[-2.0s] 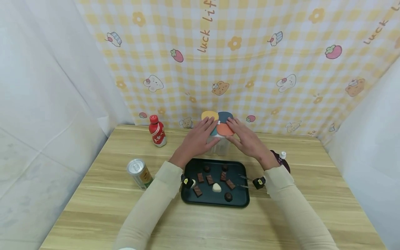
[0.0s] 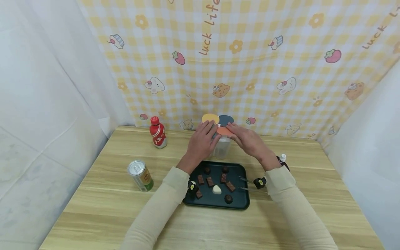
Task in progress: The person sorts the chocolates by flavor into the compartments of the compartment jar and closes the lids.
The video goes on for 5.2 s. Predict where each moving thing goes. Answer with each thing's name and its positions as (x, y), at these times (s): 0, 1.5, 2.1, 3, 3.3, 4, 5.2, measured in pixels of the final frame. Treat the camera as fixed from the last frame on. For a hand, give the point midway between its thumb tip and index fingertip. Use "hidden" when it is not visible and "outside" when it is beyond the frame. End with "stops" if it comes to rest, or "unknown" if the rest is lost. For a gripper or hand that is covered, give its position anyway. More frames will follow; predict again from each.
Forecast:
orange jar lid flap: (225, 131) (224, 122) stops
metal tongs: (246, 184) (246, 184) (246, 184) (255, 185) (255, 185) (248, 188) (247, 190)
right hand: (226, 132) (238, 147) (254, 187) (259, 191) (260, 192) (253, 196) (252, 196)

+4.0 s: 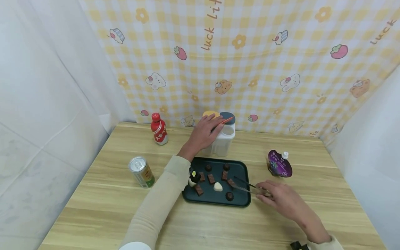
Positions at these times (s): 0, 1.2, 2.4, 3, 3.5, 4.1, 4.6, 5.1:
metal tongs: (251, 188) (250, 190) (242, 139) (241, 138) (242, 138) (245, 152) (244, 173) (241, 178)
rectangular brown chocolate: (232, 183) (232, 183) (230, 127) (228, 127) (222, 151) stops
right hand: (255, 194) (253, 194) (250, 146) (246, 143) (246, 143) (251, 157) (250, 178) (246, 183)

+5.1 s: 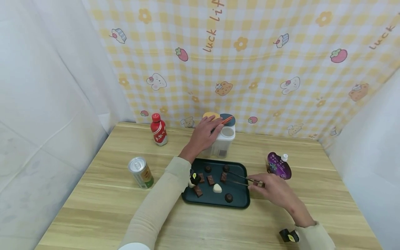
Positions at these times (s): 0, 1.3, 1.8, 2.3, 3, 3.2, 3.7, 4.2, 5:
metal tongs: (242, 180) (241, 181) (241, 179) (248, 163) (245, 141) (244, 141) (244, 141) (244, 142) (238, 160)
rectangular brown chocolate: (224, 176) (224, 176) (225, 174) (228, 154) (230, 129) (229, 130) (228, 131) (223, 149) hidden
right hand: (246, 185) (247, 187) (248, 184) (253, 169) (249, 148) (248, 148) (249, 148) (249, 148) (242, 167)

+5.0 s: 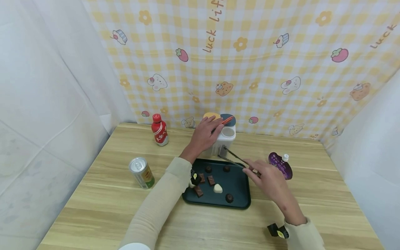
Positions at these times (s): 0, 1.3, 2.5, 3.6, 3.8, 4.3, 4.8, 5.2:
metal tongs: (238, 160) (227, 181) (226, 179) (246, 143) (245, 139) stops
rectangular brown chocolate: (211, 180) (211, 180) (211, 177) (230, 132) (231, 128) (228, 129) (228, 129) hidden
right hand: (242, 167) (229, 184) (229, 183) (251, 150) (249, 146) (246, 145) stops

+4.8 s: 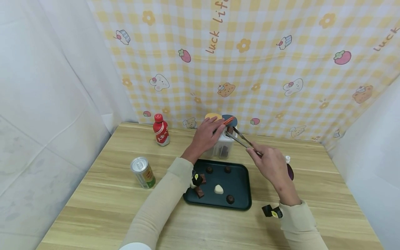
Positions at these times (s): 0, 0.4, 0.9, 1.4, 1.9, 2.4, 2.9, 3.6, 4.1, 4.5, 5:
metal tongs: (244, 141) (244, 141) (244, 141) (247, 148) (233, 178) (221, 180) (219, 181) (219, 181) (225, 177) (237, 165) (248, 144)
rectangular brown chocolate: (204, 178) (204, 178) (204, 178) (204, 178) (204, 178) (204, 178) (204, 178) (203, 178) (207, 175) (218, 160) (232, 134)
right hand: (247, 147) (248, 146) (249, 146) (251, 155) (235, 181) (224, 183) (222, 183) (222, 183) (228, 180) (242, 171) (254, 152)

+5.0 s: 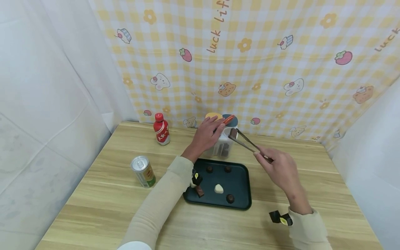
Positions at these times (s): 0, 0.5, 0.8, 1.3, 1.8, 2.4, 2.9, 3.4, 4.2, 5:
metal tongs: (248, 144) (244, 140) (244, 141) (244, 141) (244, 141) (243, 140) (246, 147) (233, 180) (216, 197) (213, 196)
right hand: (254, 152) (249, 148) (249, 148) (248, 147) (248, 147) (249, 147) (251, 154) (236, 183) (220, 201) (221, 203)

